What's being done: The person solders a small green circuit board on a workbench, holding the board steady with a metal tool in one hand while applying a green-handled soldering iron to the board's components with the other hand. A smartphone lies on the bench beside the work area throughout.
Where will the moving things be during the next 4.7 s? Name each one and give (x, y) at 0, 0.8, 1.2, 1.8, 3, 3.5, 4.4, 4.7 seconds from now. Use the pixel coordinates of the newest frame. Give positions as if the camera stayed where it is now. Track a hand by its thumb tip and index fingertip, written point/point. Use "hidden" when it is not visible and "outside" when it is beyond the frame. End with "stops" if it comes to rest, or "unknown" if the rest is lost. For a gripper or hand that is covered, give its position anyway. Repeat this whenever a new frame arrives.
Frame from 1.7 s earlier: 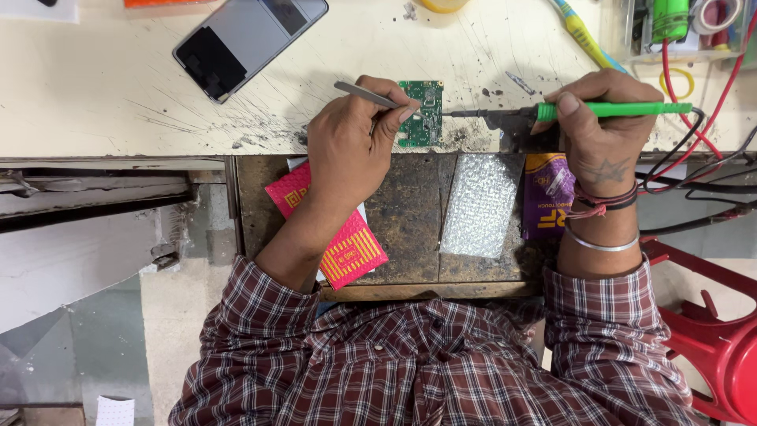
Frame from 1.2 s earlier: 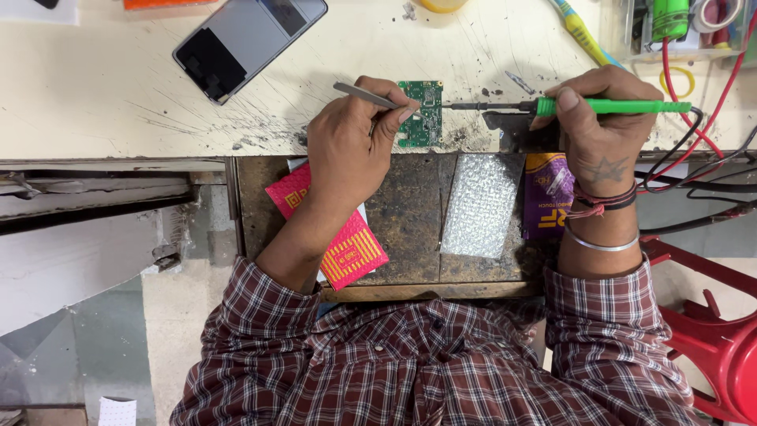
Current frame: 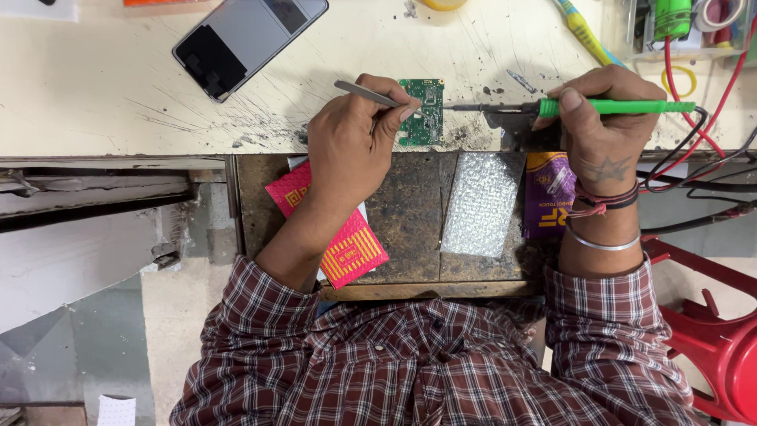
green-handled soldering iron: (551, 108) (547, 109) (540, 105) (528, 99) stops
left hand: (412, 105)/(399, 94) (412, 102)/(398, 94) (408, 100)/(394, 93) (408, 98)/(393, 92) (405, 91)/(392, 83) stops
right hand: (573, 95)/(565, 108) (569, 92)/(560, 105) (555, 91)/(549, 101) (542, 88)/(536, 91) stops

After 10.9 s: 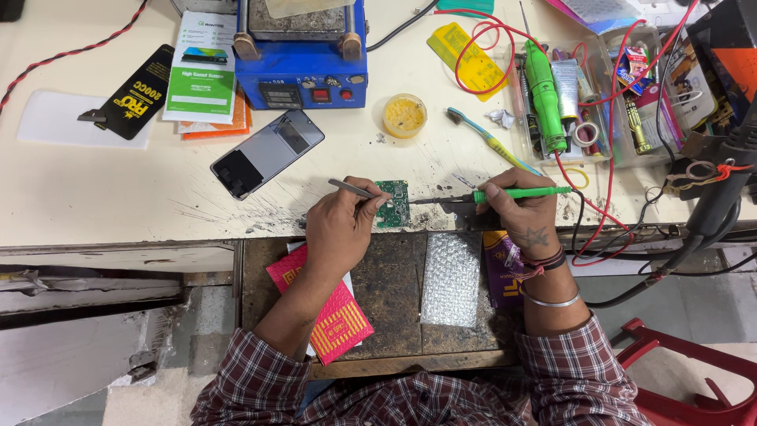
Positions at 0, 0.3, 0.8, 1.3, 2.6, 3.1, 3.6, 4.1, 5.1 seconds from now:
green-handled soldering iron: (481, 196) (483, 194) (497, 198) stops
right hand: (488, 186)/(485, 190) (492, 185)/(489, 189) (507, 185)/(505, 194) stops

